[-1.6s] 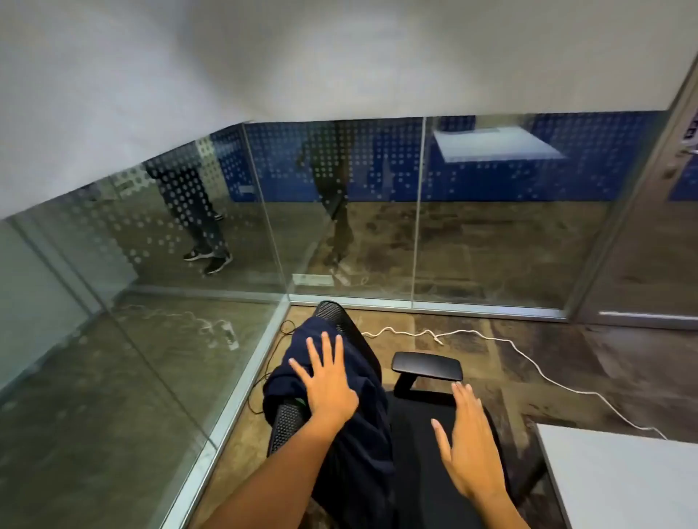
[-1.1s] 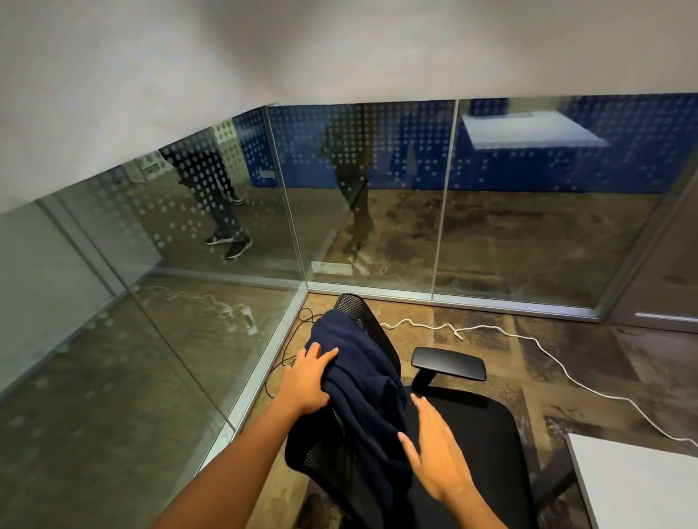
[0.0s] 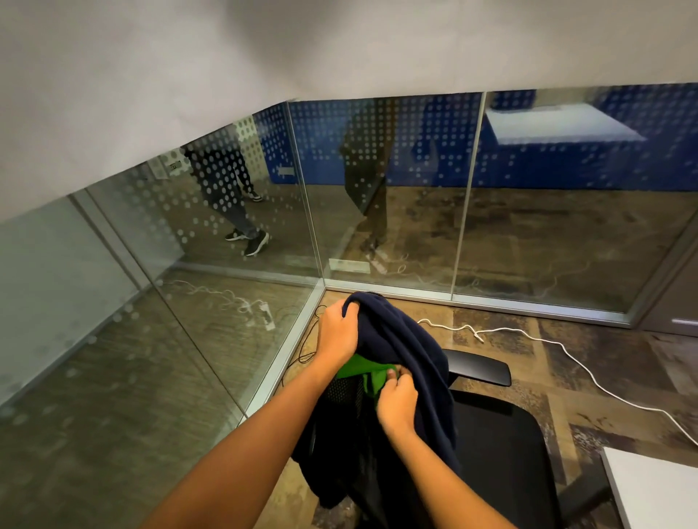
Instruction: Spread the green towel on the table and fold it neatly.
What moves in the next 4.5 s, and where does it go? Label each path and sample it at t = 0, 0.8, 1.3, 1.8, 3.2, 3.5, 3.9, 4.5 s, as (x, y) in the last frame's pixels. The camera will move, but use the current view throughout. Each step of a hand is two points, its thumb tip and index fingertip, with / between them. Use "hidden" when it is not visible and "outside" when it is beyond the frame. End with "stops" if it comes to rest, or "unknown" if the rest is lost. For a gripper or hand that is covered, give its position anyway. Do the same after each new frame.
green towel: (365, 370) outside outside hidden hidden hidden hidden hidden
dark blue hoodie: (409, 360) (575, 318) outside outside outside stops
left hand: (353, 304)/(363, 314) (579, 171)/(596, 176) outside unknown
right hand: (393, 373)/(388, 371) outside unknown

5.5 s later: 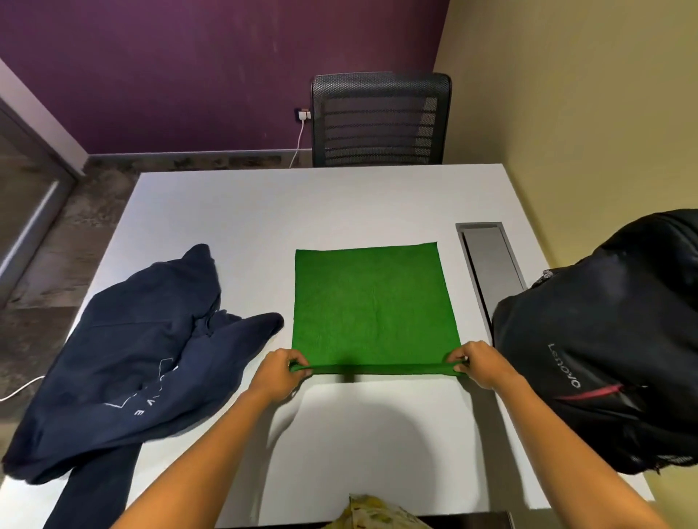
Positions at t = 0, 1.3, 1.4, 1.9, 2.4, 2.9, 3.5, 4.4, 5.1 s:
green towel: (373, 308) (362, 325) (362, 325) (361, 324) (364, 320) (366, 317) (367, 316) (366, 321) (366, 338)
left hand: (309, 376)/(306, 377) (283, 315)/(281, 309) (283, 312)/(283, 310) (295, 303)/(278, 300) (290, 302)/(285, 301) (300, 303)/(298, 301) (294, 296)/(290, 300) (302, 343)/(285, 343) (297, 376)/(276, 380)
right hand: (457, 373)/(449, 366) (423, 286)/(418, 285) (423, 286)/(420, 290) (432, 288)/(429, 297) (440, 288)/(435, 296) (435, 283)/(434, 292) (435, 283)/(435, 295) (427, 325)/(451, 326) (443, 358)/(468, 361)

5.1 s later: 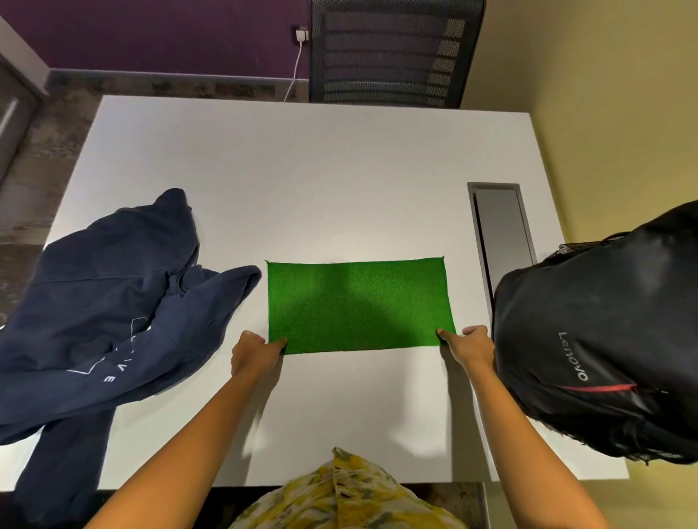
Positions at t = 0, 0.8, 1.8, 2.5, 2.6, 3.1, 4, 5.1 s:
green towel: (359, 305) (347, 311) (304, 297) (287, 310) (288, 311) (303, 312) (304, 310) (420, 241)
left hand: (283, 341)/(261, 344) (295, 330)/(288, 329) (303, 303)/(300, 303) (261, 317)/(257, 322) (261, 318)/(259, 324) (280, 323)/(276, 331) (299, 346)/(293, 301) (332, 325)/(320, 264)
right hand: (439, 331)/(465, 335) (421, 300)/(426, 316) (345, 318)/(347, 311) (336, 316)/(346, 328) (338, 321)/(349, 333) (351, 324)/(360, 312) (315, 359)/(340, 296) (384, 275)/(406, 247)

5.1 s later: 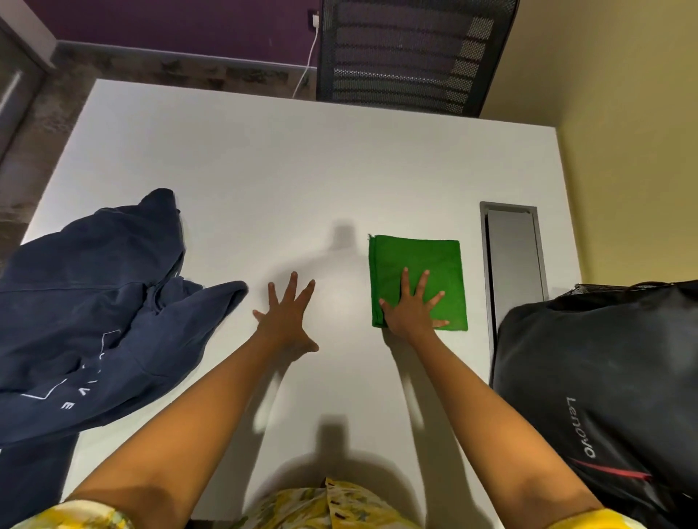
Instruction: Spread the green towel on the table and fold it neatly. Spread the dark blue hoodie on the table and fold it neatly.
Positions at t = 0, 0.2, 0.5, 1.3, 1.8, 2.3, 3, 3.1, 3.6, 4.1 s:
green towel: (419, 279) (433, 264) (447, 254) (408, 301) stops
dark blue hoodie: (93, 316) (93, 316) (93, 316) (93, 316) (108, 310) (122, 296) (52, 206) (41, 185) (89, 192) (116, 202)
left hand: (319, 352)/(312, 282) (319, 352)/(311, 280) (318, 353)/(310, 279) (272, 356)/(268, 315) (92, 411)/(51, 366) outside outside outside outside unknown
right hand: (379, 300)/(406, 270) (394, 285)/(420, 256) (406, 275)/(431, 248) (354, 311)/(361, 290) (210, 354)/(212, 314) (178, 347)/(166, 296) outside outside outside outside

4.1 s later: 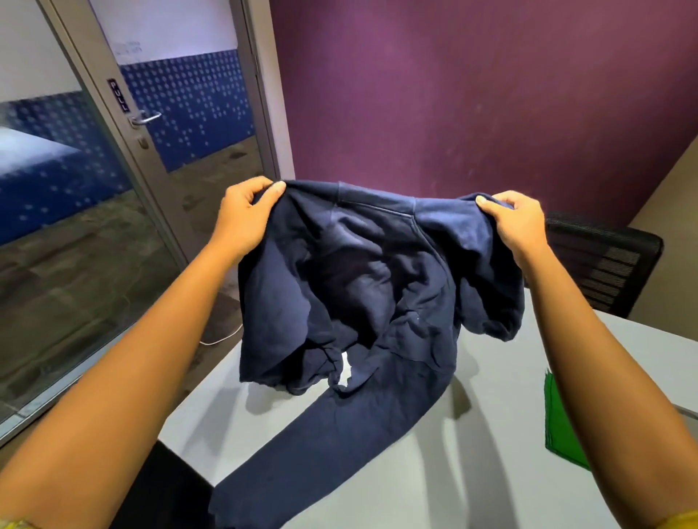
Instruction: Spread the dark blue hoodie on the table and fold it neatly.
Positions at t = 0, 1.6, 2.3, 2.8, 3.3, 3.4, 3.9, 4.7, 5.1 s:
dark blue hoodie: (371, 294) (380, 266) (382, 324) (384, 337) (381, 334) (381, 338) (381, 334) (370, 388) (372, 400)
left hand: (281, 186)/(282, 205) (216, 177)/(220, 183) (257, 251)/(260, 253) (341, 311)/(328, 302) (364, 343)/(329, 338) (359, 353)/(328, 348) (311, 343)/(316, 351) (275, 429)/(262, 427) (312, 397)/(286, 381)
right hand: (481, 199)/(483, 208) (528, 103)/(527, 100) (472, 225)/(479, 227) (442, 294)/(448, 286) (415, 339)/(456, 333) (401, 350)/(446, 339) (450, 320)/(466, 322) (459, 321)/(466, 323) (437, 338)/(450, 338)

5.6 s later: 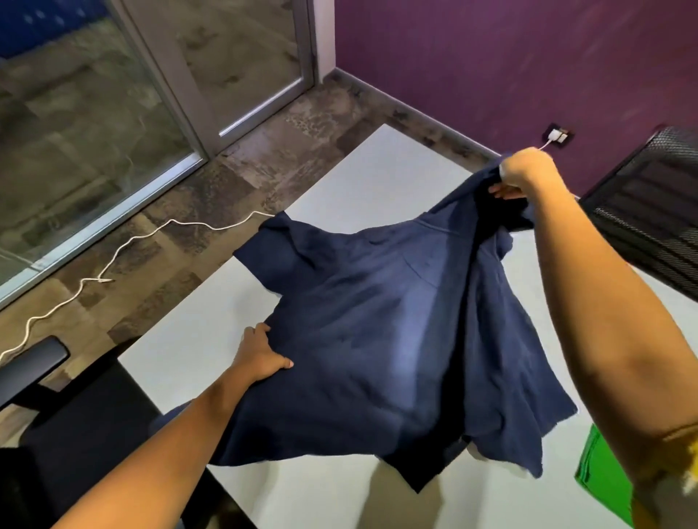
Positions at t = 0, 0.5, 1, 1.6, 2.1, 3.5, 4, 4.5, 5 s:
dark blue hoodie: (382, 338) (371, 322) (379, 323) (366, 323) (397, 310) (353, 326) (366, 350) (361, 360) (379, 379)
left hand: (293, 363)/(268, 329) (289, 357)/(264, 325) (373, 436)/(359, 378) (360, 403)/(363, 399) (315, 292)/(309, 298) (317, 440)/(302, 384) (365, 443)/(386, 428) outside/(364, 494) outside
right hand: (497, 173)/(498, 184) (491, 242)/(489, 226) (532, 399)/(538, 402) (471, 366)/(469, 368) (486, 364)/(481, 362) (406, 393)/(421, 400) (420, 446)/(417, 449) (481, 384)/(481, 387) (660, 310)/(649, 315)

